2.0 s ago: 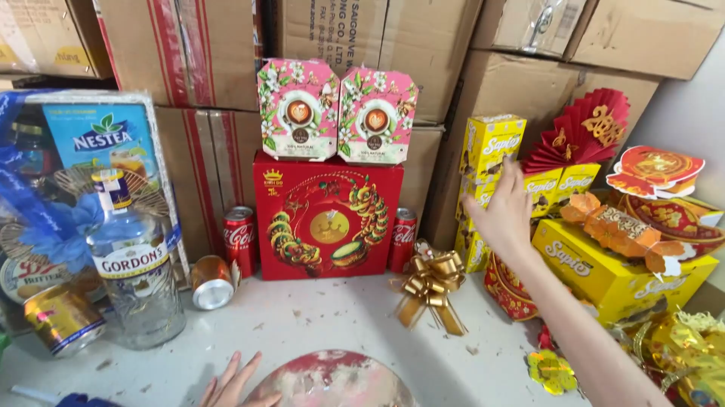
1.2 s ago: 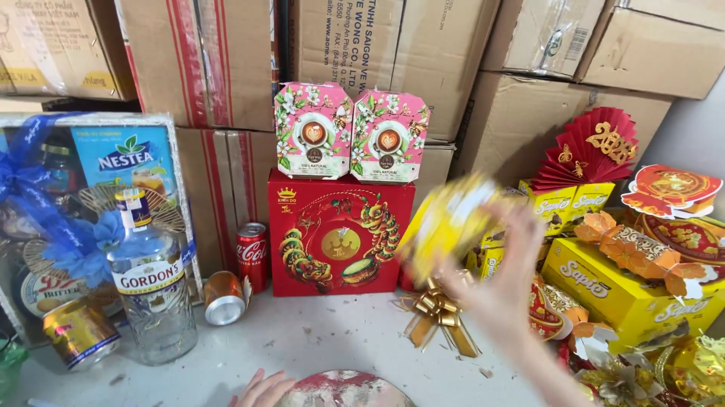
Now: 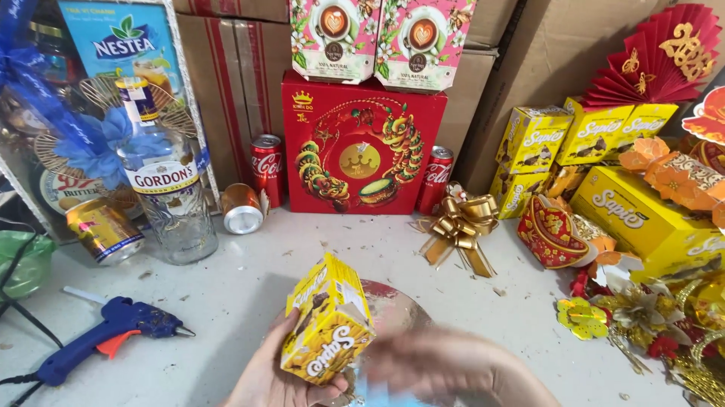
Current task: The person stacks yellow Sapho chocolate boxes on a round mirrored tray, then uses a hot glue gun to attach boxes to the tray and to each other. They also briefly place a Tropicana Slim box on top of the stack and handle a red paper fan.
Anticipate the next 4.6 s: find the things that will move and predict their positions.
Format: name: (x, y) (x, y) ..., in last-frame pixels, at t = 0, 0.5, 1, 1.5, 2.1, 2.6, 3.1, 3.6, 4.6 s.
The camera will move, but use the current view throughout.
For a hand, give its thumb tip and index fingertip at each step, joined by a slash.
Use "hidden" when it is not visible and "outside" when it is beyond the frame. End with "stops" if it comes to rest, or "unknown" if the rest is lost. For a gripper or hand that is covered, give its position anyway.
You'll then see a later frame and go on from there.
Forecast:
yellow Sapie chocolate box: (328, 320) (334, 320) (337, 325) (325, 312) (320, 311) (312, 316) (344, 331) (366, 334) (335, 294)
round mirrored tray: (374, 356) (374, 356) (374, 356) (374, 356) (374, 356) (374, 356) (374, 356) (374, 356) (351, 350)
left hand: (296, 310)/(350, 348) (311, 322)/(346, 339) (333, 350)/(309, 305) (312, 325)/(293, 283) (297, 314)/(315, 308) (294, 322)/(357, 349) (304, 325)/(324, 303) (329, 362)/(316, 297) (310, 316)/(300, 275)
right hand: (397, 336)/(375, 345) (406, 288)/(405, 272) (394, 351)/(372, 297) (397, 327)/(379, 311) (379, 344)/(388, 335) (375, 361)/(367, 349) (405, 343)/(390, 319) (422, 363)/(434, 299) (371, 324)/(372, 285)

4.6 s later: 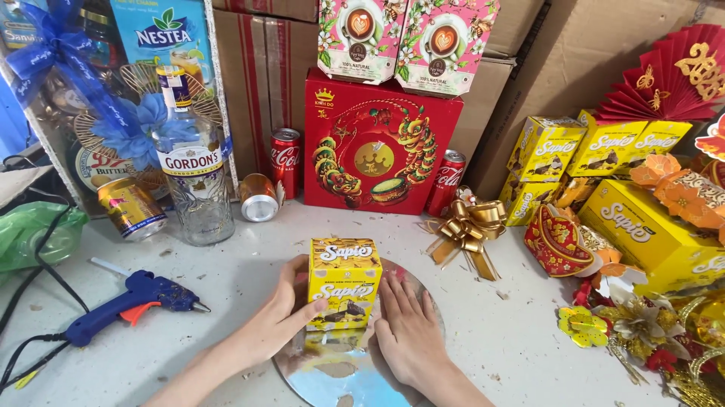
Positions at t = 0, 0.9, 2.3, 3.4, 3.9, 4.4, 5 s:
yellow Sapie chocolate box: (343, 285) (364, 289) (363, 264) stops
yellow Sapie chocolate box: (546, 148) (546, 148) (546, 148) (546, 148) (546, 148) (560, 144) (415, 183)
round mirrored tray: (358, 336) (354, 340) (356, 325) (355, 298) stops
left hand: (323, 299)/(315, 261) (350, 310)/(341, 256) (335, 350)/(327, 272) (330, 312)/(296, 273) (308, 306)/(296, 281) (332, 308)/(298, 272) (413, 317)/(351, 169)
right hand: (378, 314)/(381, 278) (383, 319)/(375, 285) (394, 364)/(392, 279) (469, 266)/(472, 233) (522, 154)/(562, 121) (530, 154)/(570, 138) (411, 248)/(498, 157)

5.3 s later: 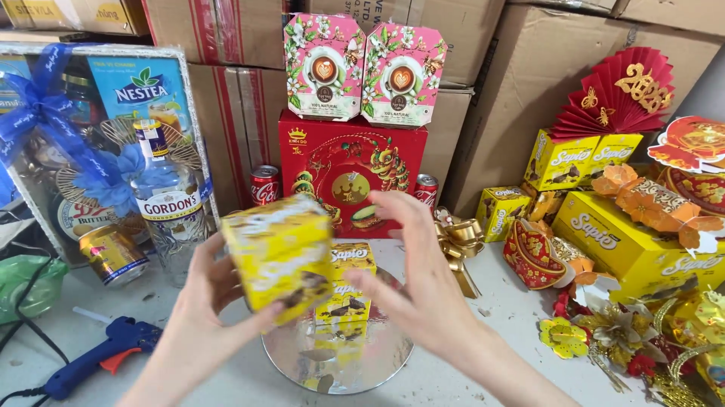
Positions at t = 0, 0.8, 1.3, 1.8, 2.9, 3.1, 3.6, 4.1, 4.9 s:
yellow Sapie chocolate box: (280, 260) (290, 293) (293, 291) (293, 291) (295, 288) (295, 290) (296, 290) (296, 291) (291, 302)
yellow Sapie chocolate box: (502, 213) (502, 213) (502, 213) (502, 210) (487, 210) (498, 186) (416, 278) (411, 281) (427, 280)
left hand: (281, 310)/(244, 236) (284, 321)/(263, 267) (287, 322)/(269, 282) (300, 326)/(237, 272) (309, 340)/(255, 277) (309, 343)/(258, 278) (304, 343)/(260, 282) (305, 343)/(262, 283) (378, 305)/(366, 244)
right hand: (347, 274)/(373, 199) (366, 301)/(370, 258) (368, 311)/(374, 262) (505, 227)/(496, 199) (472, 219)/(489, 191) (486, 195)/(502, 167) (408, 273)/(412, 237) (402, 277)/(408, 242) (431, 295)/(430, 242)

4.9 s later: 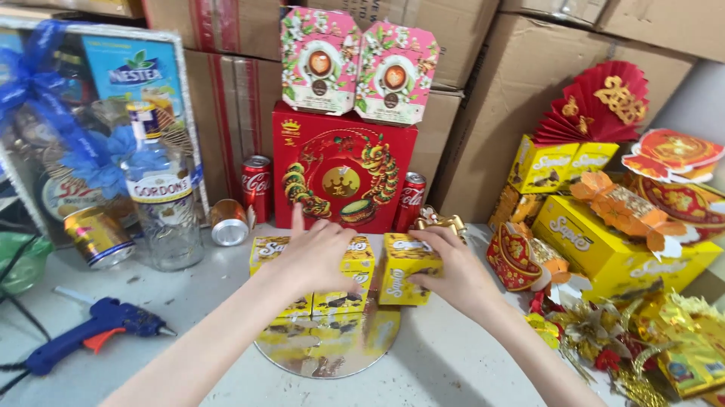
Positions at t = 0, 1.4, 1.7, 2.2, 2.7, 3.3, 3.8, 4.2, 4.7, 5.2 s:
yellow Sapie chocolate box: (343, 280) (308, 177) (384, 227) (399, 265) (395, 276) (394, 274) (393, 276) (391, 274) (385, 275) (392, 276)
yellow Sapie chocolate box: (409, 269) (339, 274) stops
left hand: (361, 291)/(352, 233) (306, 178)/(299, 127) (385, 233)/(384, 162) (321, 292)/(313, 222) (312, 279)/(311, 236) (315, 280)/(315, 233) (317, 279)/(317, 237) (318, 282)/(315, 235) (311, 280)/(308, 234) (319, 282)/(318, 235)
right hand: (411, 283)/(413, 233) (336, 286)/(356, 219) (381, 237)/(398, 175) (409, 273)/(418, 236) (402, 286)/(411, 244) (400, 290)/(412, 247) (401, 297)/(411, 260) (402, 292)/(413, 256) (393, 290)/(405, 257) (397, 294)/(410, 261)

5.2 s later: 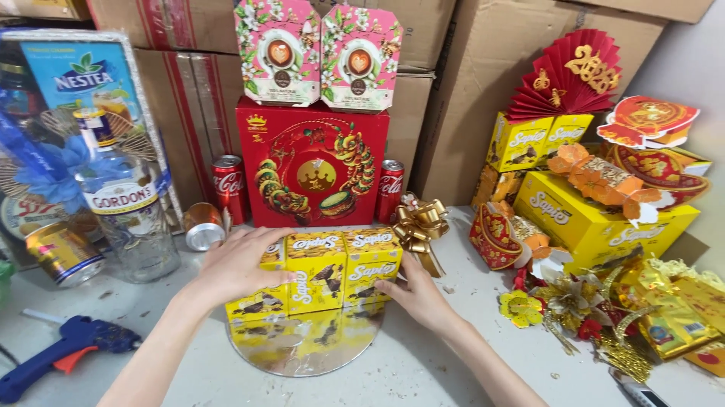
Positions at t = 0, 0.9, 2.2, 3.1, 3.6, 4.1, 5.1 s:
yellow Sapie chocolate box: (520, 141) (520, 141) (520, 141) (516, 138) (507, 135) (475, 148) (295, 203)
left hand: (293, 280)/(290, 231) (198, 250)/(197, 229) (190, 305)/(180, 264) (204, 307)/(204, 285) (184, 294)/(205, 281) (176, 304)/(198, 279) (177, 311)/(205, 291)
right hand: (375, 285)/(388, 250) (427, 271)/(407, 242) (510, 271)/(488, 258) (496, 143)/(555, 127) (491, 132)/(534, 130) (470, 142)/(499, 132) (264, 218)/(324, 159)

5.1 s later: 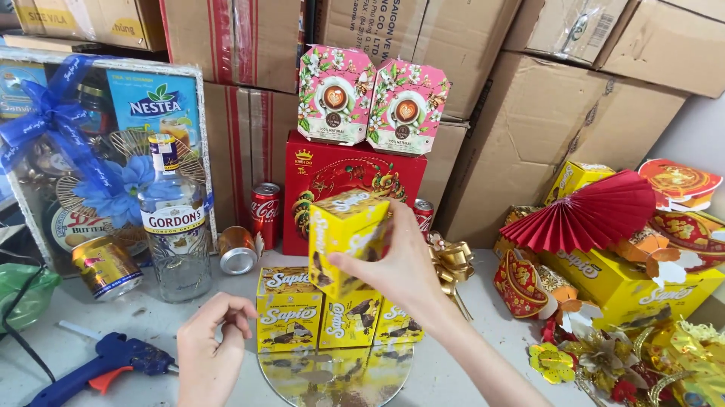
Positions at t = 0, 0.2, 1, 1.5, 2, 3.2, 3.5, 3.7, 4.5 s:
yellow Sapie chocolate box: (348, 241) (334, 244) (338, 244) (334, 245) (333, 245) (319, 243) stops
red paper fan with gold ornaments: (583, 211) (583, 211) (583, 211) (583, 211) (583, 211) hidden outside outside outside
left hand: (225, 340)/(255, 322) (243, 314)/(258, 309) (319, 283)/(305, 232) (320, 283)/(302, 228) (320, 273)/(295, 221) (271, 287)/(251, 241) (269, 289)/(251, 245) (265, 292)/(248, 247) (265, 297)/(253, 253)
right hand: (331, 257)/(383, 202) (309, 260)/(372, 210) (364, 260)/(375, 224) (364, 267)/(374, 232) (498, 242)/(496, 212) unknown

